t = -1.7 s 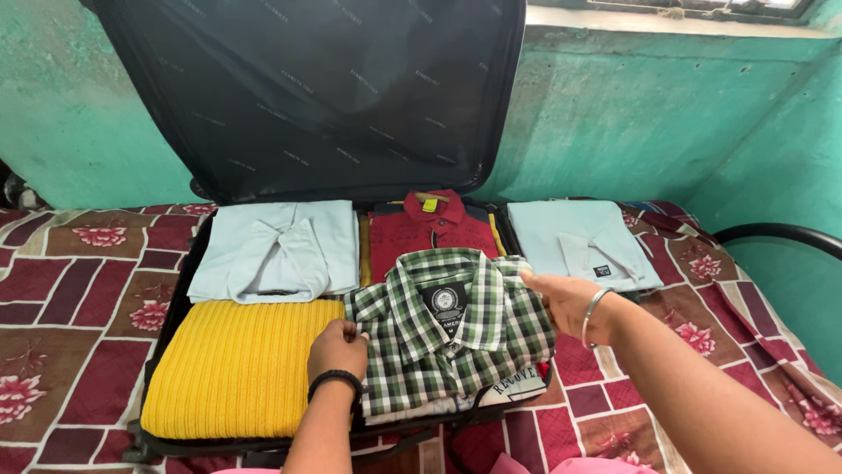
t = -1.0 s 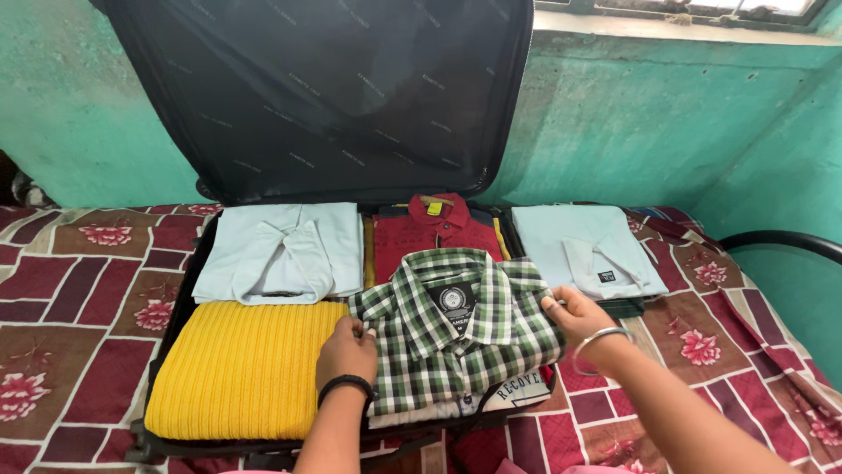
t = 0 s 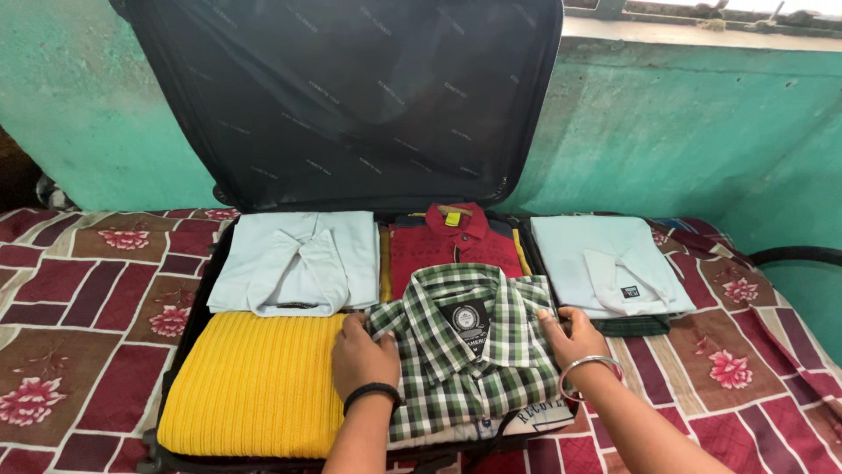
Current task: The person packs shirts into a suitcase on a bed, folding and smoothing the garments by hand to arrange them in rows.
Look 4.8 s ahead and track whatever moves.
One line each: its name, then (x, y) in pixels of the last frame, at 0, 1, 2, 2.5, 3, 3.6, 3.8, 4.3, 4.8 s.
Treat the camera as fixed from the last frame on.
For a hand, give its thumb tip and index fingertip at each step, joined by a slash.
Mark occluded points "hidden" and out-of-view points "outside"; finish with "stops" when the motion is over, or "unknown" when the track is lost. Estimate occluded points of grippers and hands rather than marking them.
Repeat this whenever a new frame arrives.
green and white checked shirt: (466, 353) (473, 350) (472, 342) (495, 288) (465, 252) (463, 261) (461, 258) (466, 261) (471, 292)
left hand: (388, 333)/(362, 320) (403, 339)/(374, 323) (364, 303)/(371, 312) (385, 269)/(396, 259) (390, 219)/(382, 215) (404, 245)/(371, 228) (402, 242)/(371, 236) (405, 246)/(379, 240) (388, 263)/(374, 257)
right hand: (543, 317)/(563, 315) (540, 322)/(546, 313) (536, 318)/(522, 301) (589, 237)/(575, 227) (540, 226)/(536, 221) (527, 251)/(547, 235) (530, 240)/(538, 240) (535, 244)/(536, 242) (554, 269)/(543, 263)

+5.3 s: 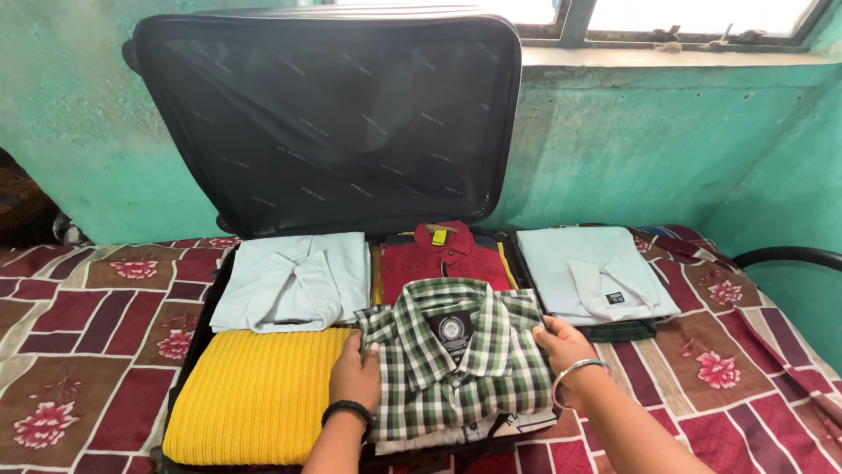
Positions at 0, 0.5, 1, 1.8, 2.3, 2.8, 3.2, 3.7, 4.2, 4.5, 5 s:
black suitcase strap: (497, 427) (497, 427) (539, 424) (605, 419) (603, 414) stops
left hand: (373, 345)/(357, 331) (379, 344)/(350, 324) (486, 367)/(444, 331) (473, 364)/(438, 327) (440, 360)/(404, 329) (442, 352)/(406, 316) (443, 358)/(414, 319) (448, 367)/(415, 319) (449, 369)/(417, 317) (450, 372)/(413, 323) (463, 436)/(418, 333)
right hand: (533, 329)/(525, 322) (545, 350)/(526, 338) (526, 379)/(510, 360) (567, 354)/(570, 347) (522, 336)/(523, 338) (451, 340)/(465, 298) (449, 354)/(460, 312) (448, 368)/(458, 316) (458, 420)/(459, 334) (456, 421)/(456, 342) (481, 428)/(460, 342)

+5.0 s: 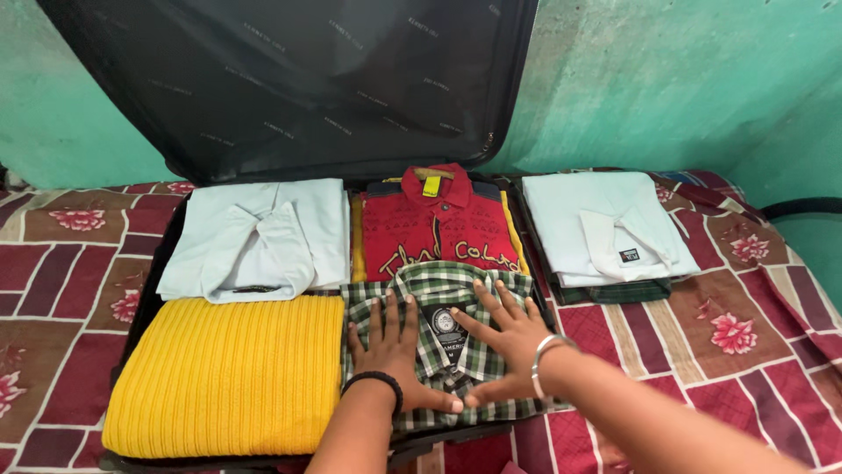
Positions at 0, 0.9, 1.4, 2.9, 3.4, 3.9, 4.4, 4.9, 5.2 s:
left hand: (457, 416)/(408, 299) (455, 416)/(409, 302) (456, 417)/(408, 301) (447, 367)/(400, 296) (427, 324)/(373, 284) (423, 329)/(372, 303) (552, 291)/(537, 243) (570, 296)/(569, 264) (571, 299)/(567, 263)
right hand: (478, 409)/(456, 311) (527, 393)/(451, 314) (531, 394)/(488, 305) (517, 333)/(518, 272) (461, 328)/(501, 274) (467, 325)/(495, 280) (563, 282)/(564, 267) (572, 291)/(573, 251) (570, 279)/(563, 249)

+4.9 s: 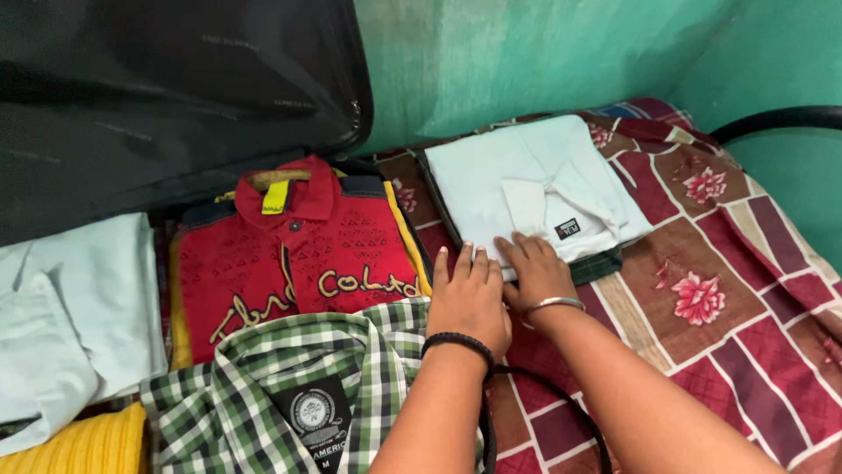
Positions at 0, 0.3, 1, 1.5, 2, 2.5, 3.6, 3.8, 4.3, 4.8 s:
white collared shirt: (534, 194) (532, 191) (493, 213) (414, 374) outside outside (204, 390) (223, 392) (161, 429) (139, 464)
left hand: (495, 305)/(490, 262) (497, 308)/(488, 261) (580, 334)/(495, 221) (224, 262)/(290, 197) outside/(135, 417) (126, 432)/(172, 365) outside outside (138, 446)/(151, 405) outside/(154, 437)
right hand: (505, 286)/(499, 237) (502, 270)/(488, 234) (514, 210)/(512, 204) (168, 455)/(256, 245) outside/(117, 428) outside/(81, 461) (462, 223)/(455, 197) (476, 218)/(492, 187) (275, 419)/(323, 348) (356, 464)/(376, 385)

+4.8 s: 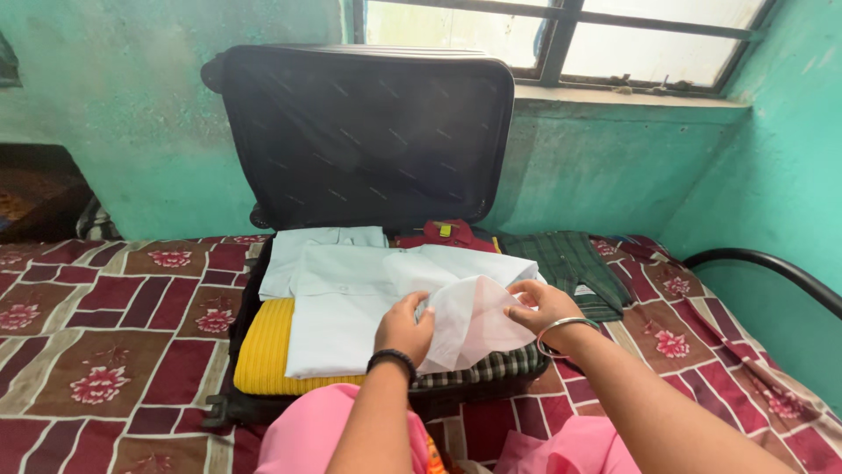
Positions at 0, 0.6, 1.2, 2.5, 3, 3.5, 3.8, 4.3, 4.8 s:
left hand: (429, 309)/(423, 295) (421, 320)/(422, 304) (430, 320)/(424, 304) (437, 327)/(424, 316) (439, 334)/(421, 305) (446, 341)/(440, 317) (458, 345)/(452, 317) (503, 334)/(490, 299) (468, 318)/(454, 297)
right hand: (507, 312)/(511, 293) (497, 307)/(499, 294) (495, 312)/(509, 300) (500, 331)/(499, 301) (533, 281)/(525, 268) (536, 328)/(528, 321) (543, 315)/(533, 310) (565, 320)/(553, 315) (557, 321)/(548, 320)

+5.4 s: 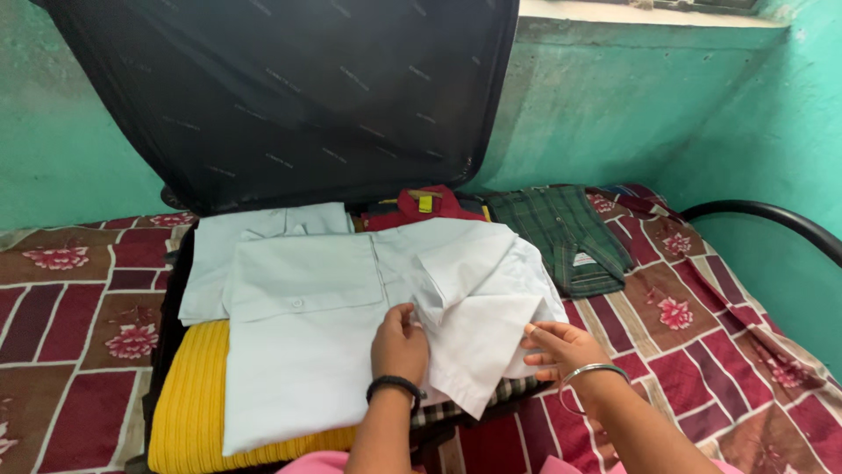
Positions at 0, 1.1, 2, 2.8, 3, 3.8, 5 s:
left hand: (415, 325)/(409, 308) (422, 326)/(410, 312) (425, 314)/(422, 303) (405, 310)/(402, 285) (395, 316)/(405, 282) (420, 295)/(398, 284) (418, 319)/(405, 302)
right hand: (530, 329)/(526, 333) (520, 313)/(535, 292) (449, 191)/(460, 178) (533, 286)/(518, 273) (549, 295)/(526, 262) (536, 275)/(536, 276) (532, 290)/(530, 284)

